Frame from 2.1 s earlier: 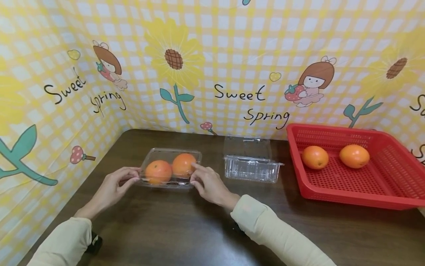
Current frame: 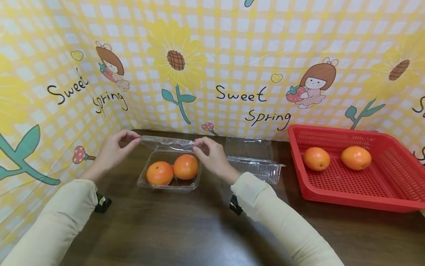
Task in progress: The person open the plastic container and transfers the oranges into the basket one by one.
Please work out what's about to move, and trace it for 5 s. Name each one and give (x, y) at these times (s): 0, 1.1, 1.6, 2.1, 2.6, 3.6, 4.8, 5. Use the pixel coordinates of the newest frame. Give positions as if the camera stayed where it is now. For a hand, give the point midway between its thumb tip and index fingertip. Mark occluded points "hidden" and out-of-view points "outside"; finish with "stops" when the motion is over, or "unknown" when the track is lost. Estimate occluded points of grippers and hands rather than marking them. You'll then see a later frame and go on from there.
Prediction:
clear plastic clamshell container: (171, 165) (172, 159) stops
left hand: (134, 139) (142, 121) (144, 117) (146, 118) (147, 125) (148, 136) (143, 139) (142, 138)
right hand: (187, 147) (193, 129) (193, 129) (194, 131) (195, 133) (196, 139) (191, 141) (189, 142)

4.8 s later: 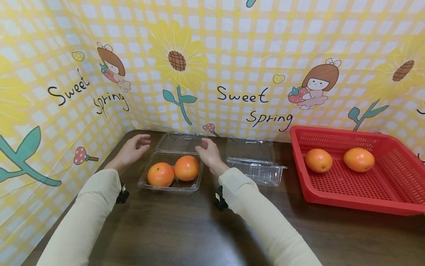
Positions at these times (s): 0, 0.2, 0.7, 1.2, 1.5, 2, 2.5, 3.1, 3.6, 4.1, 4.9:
left hand: (144, 140) (143, 139) (141, 140) (142, 145) (144, 150) (145, 156) (145, 159) stops
right hand: (193, 142) (190, 144) (187, 149) (186, 154) (187, 156) (188, 158) (187, 161) (187, 157) (184, 151) (178, 150) (176, 158)

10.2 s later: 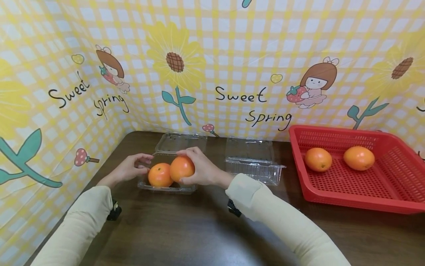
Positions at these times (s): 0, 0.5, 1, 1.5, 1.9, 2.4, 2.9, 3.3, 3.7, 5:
orange: (183, 170) (188, 174) (205, 166) (237, 150) (259, 140) (279, 138) (313, 131) (334, 130) (337, 130) (348, 141)
right hand: (173, 167) (178, 172) (197, 163) (231, 147) (257, 136) (282, 129) (308, 123) (325, 123) (330, 124) (342, 134)

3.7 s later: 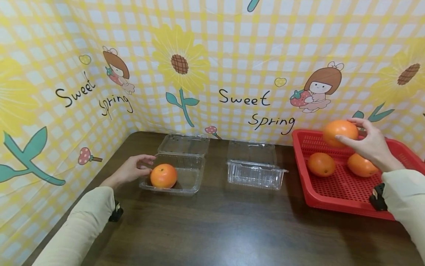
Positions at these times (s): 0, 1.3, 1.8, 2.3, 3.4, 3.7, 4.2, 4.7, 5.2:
orange: (341, 134) (353, 146) hidden hidden (380, 195) stops
right hand: (334, 128) (346, 138) unknown

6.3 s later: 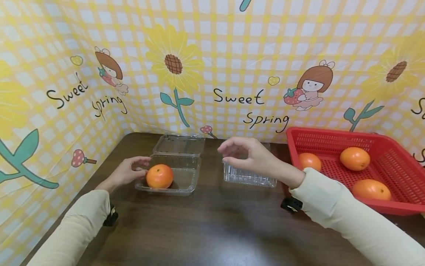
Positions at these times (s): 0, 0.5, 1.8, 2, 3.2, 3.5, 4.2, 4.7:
right hand: (215, 157) (192, 156) (156, 159) (154, 159) (154, 166) (156, 166) (154, 165) (154, 169)

